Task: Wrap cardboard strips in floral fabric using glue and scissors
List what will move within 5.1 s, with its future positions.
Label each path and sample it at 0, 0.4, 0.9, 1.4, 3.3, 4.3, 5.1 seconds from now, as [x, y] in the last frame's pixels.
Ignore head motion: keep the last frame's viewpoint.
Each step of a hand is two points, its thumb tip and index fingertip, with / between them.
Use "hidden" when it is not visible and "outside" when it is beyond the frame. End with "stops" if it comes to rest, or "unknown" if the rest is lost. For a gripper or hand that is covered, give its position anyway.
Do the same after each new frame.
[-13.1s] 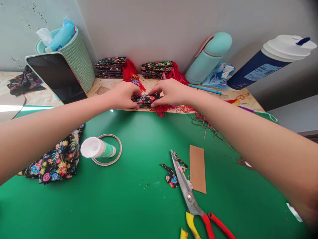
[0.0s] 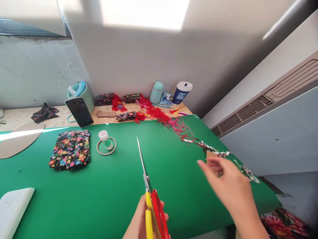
scissors with red and yellow handles: [150, 196] [159, 168] [188, 146] [185, 150] [185, 150] [185, 150] [187, 148]
wide brown cardboard piece: [213, 159] [217, 164] stops
narrow brown cardboard strip: [106, 114] [106, 114] [106, 114] [105, 112] [134, 94] [142, 145] [137, 151]
left hand: [147, 211]/[160, 195] [177, 198]/[170, 169] [105, 154]/[104, 147] [96, 115]/[101, 115] [125, 97]/[129, 96] [137, 146]/[134, 147] [139, 148]/[136, 146]
right hand: [199, 163]/[203, 164] [157, 182]/[157, 175] [189, 155]/[193, 156] [166, 131]/[167, 128] [140, 92]/[136, 94] [150, 142]/[149, 135] [188, 160]/[195, 158]

